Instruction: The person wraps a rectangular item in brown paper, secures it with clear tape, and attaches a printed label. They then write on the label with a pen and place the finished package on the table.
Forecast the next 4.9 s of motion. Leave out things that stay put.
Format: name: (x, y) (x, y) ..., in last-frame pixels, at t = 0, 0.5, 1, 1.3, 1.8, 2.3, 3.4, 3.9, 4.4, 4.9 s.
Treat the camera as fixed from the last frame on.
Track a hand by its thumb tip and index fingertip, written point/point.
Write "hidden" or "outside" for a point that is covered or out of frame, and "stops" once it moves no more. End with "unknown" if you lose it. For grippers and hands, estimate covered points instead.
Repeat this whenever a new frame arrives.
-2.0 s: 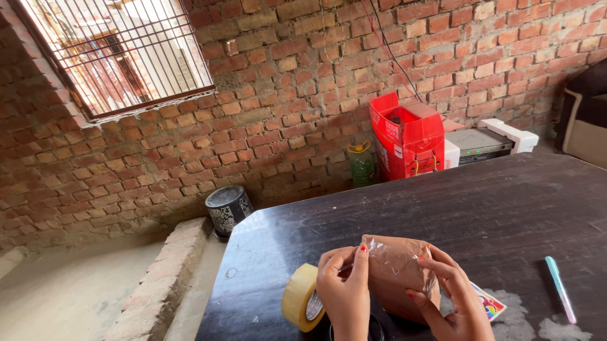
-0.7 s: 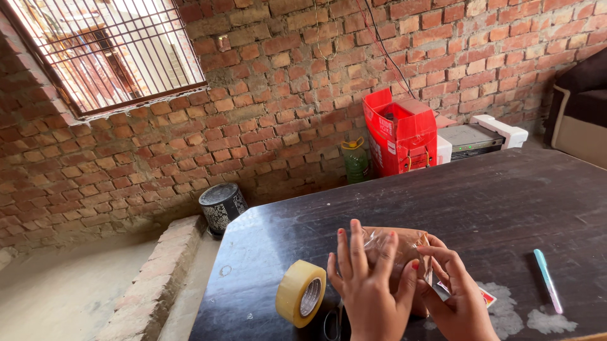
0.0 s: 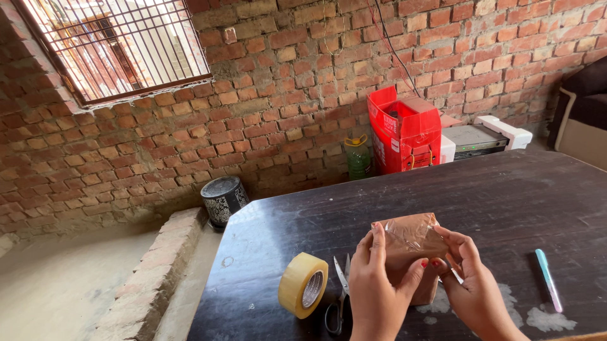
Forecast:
brown paper-wrapped package: (410, 252) (410, 246) (409, 252) (410, 256) (411, 256) (422, 297) (414, 270) (419, 271) (423, 268) (401, 271)
left hand: (424, 263)/(374, 223) (422, 262)/(407, 226) (416, 261)/(380, 231) (412, 268)/(358, 231) (411, 257)/(365, 236) (403, 276)/(390, 268) (407, 303)/(378, 245) (385, 256)/(379, 233) (395, 256)/(389, 236) (432, 310)/(414, 282)
right hand: (437, 268)/(438, 233) (431, 280)/(421, 229) (440, 279)/(434, 222) (440, 275)/(455, 219) (441, 271)/(442, 232) (439, 270)/(438, 271) (447, 261)/(435, 238) (454, 252)/(436, 233) (452, 250)/(436, 241) (458, 291)/(440, 271)

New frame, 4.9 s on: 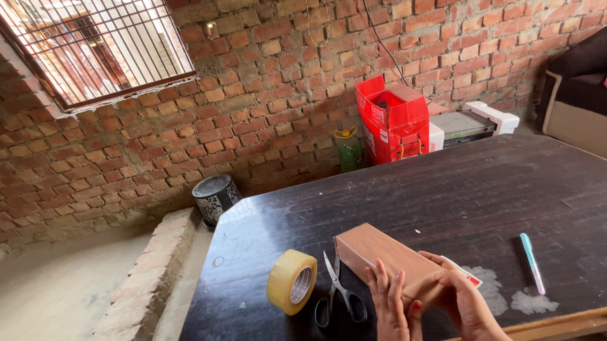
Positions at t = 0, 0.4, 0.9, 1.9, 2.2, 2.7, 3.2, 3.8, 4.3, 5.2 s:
roll of clear tape: (291, 281) (291, 281) (291, 281) (291, 281) (291, 281) (291, 281) (264, 281) (271, 243) (276, 253) (272, 256)
black-handled scissors: (337, 288) (337, 288) (335, 277) (330, 266) (312, 240) (282, 241) (242, 236) (237, 255) (249, 263) (241, 293)
left hand: (418, 299)/(400, 272) (381, 291)/(367, 272) (363, 299)/(337, 284) (361, 287)/(337, 264) (344, 267)/(321, 245) (306, 259)/(285, 233) (268, 255)/(242, 227) (259, 269)/(232, 247) (270, 277)/(240, 253) (268, 269)/(263, 247)
right hand: (443, 279)/(426, 261) (439, 280)/(426, 263) (389, 303)/(422, 256) (409, 311)/(418, 253) (424, 304)/(411, 259) (370, 288)/(368, 260) (281, 267)/(268, 244) (294, 231)/(300, 223) (294, 241)/(303, 236) (293, 260)/(294, 234)

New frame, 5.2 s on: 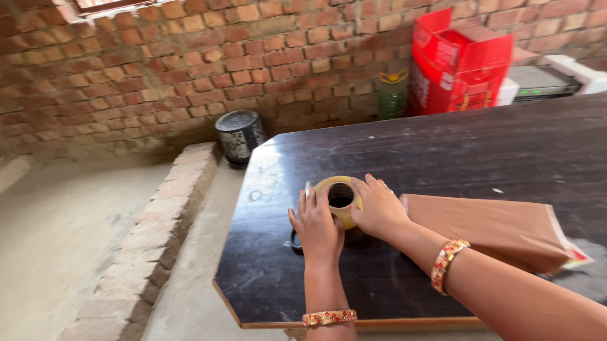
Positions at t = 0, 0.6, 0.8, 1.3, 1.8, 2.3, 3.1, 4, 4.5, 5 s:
brown paper-wrapped package: (482, 230) (474, 233) (480, 231) (456, 231) (452, 232) (487, 205) (491, 211) (471, 231) stops
black-handled scissors: (298, 237) (315, 225) stops
left hand: (330, 214)/(326, 190) (427, 226)/(405, 211) (417, 221)/(394, 209) (394, 230)/(376, 217) (391, 231)/(371, 219) (420, 216)/(395, 196) (388, 214)/(370, 199) (422, 222)/(411, 200) (417, 223)/(388, 204) (455, 238)/(408, 201)
right hand: (357, 208)/(358, 179) (507, 224)/(524, 191) (538, 227)/(553, 208) (520, 231)/(518, 209) (507, 232)/(511, 217) (556, 201)/(548, 183) (579, 215)/(553, 191) (491, 221)/(496, 190) (478, 228)/(485, 197) (465, 240)/(466, 199)

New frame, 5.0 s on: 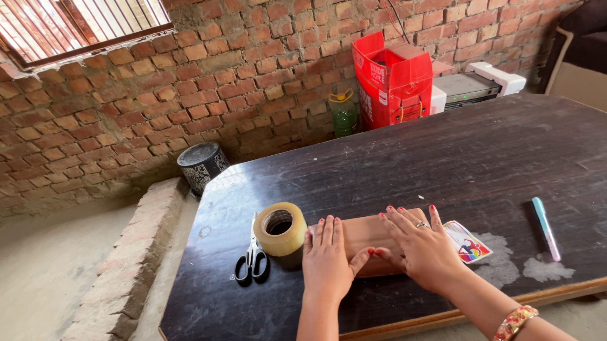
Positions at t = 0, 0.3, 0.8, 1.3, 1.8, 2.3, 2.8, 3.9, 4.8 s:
label sheet with brown backing: (467, 243) (467, 243) (467, 243) (453, 234) (452, 235) (452, 230) (438, 217) (399, 251) (400, 292)
left hand: (372, 250)/(333, 220) (373, 265)/(326, 223) (386, 246)/(353, 222) (432, 257)/(423, 232) (440, 262)/(431, 236) (439, 264)/(432, 236) (441, 247)/(420, 213) (362, 250)/(354, 237) (383, 271)/(384, 270)
right hand: (381, 250)/(381, 212) (380, 263)/(388, 215) (411, 246)/(400, 218) (449, 249)/(455, 243) (447, 253)/(459, 253) (454, 237)/(462, 242) (438, 210)/(434, 217) (426, 229)/(419, 229) (399, 268)/(393, 266)

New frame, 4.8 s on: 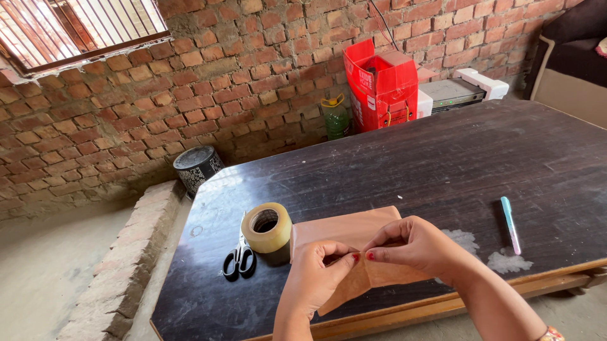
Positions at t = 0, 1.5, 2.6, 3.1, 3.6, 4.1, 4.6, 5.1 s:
label sheet with brown backing: (365, 275) (388, 252) (368, 266) (372, 252) (375, 245) stops
colorful printed label: hidden hidden (350, 267) (346, 248) (356, 218) (358, 212) (357, 218) (356, 219)
left hand: (355, 258)/(358, 258) (356, 262)/(347, 222) (353, 246)/(355, 247) (350, 230)/(346, 227) (352, 227)/(356, 221) (351, 227)/(356, 220) stops
right hand: (371, 257)/(367, 255) (385, 242)/(376, 240) (366, 250)/(364, 248) (366, 236)/(363, 237) (368, 228)/(362, 226) (368, 227)/(362, 226) (365, 229)/(360, 225) (363, 232)/(357, 223)

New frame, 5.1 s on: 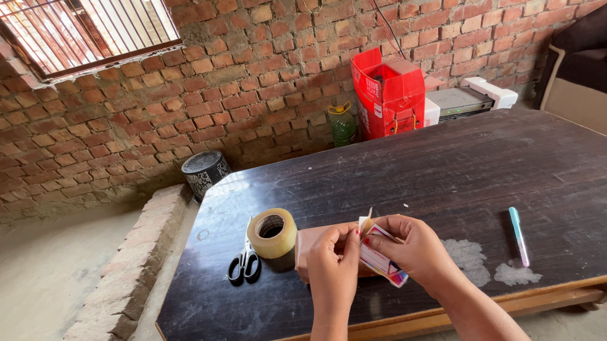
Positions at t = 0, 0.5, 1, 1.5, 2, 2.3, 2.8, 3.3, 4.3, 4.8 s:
label sheet with brown backing: (382, 256) (389, 258) (392, 255) (399, 248) (405, 242) (411, 241) (446, 230) (424, 236) (425, 217) (425, 217)
colorful printed label: (363, 226) (350, 234) (341, 234) (339, 229) (342, 227) (346, 226) (351, 222) (347, 222) (357, 227) (348, 234)
left hand: (356, 230)/(359, 228) (339, 230)/(339, 230) (326, 228)/(329, 232) (318, 229)/(321, 229) (318, 228)/(320, 229) (321, 228)/(322, 229) (328, 228)/(329, 228) (334, 229)/(333, 229) (326, 233)/(318, 224) (327, 231)/(326, 229)
right hand: (370, 240)/(364, 230) (372, 246)/(367, 243) (381, 247)/(375, 243) (401, 238)/(391, 234) (413, 231)/(403, 224) (421, 230)/(412, 225) (455, 233)/(466, 214) (423, 218)/(429, 210) (384, 220)/(378, 223) (372, 226)/(371, 232)

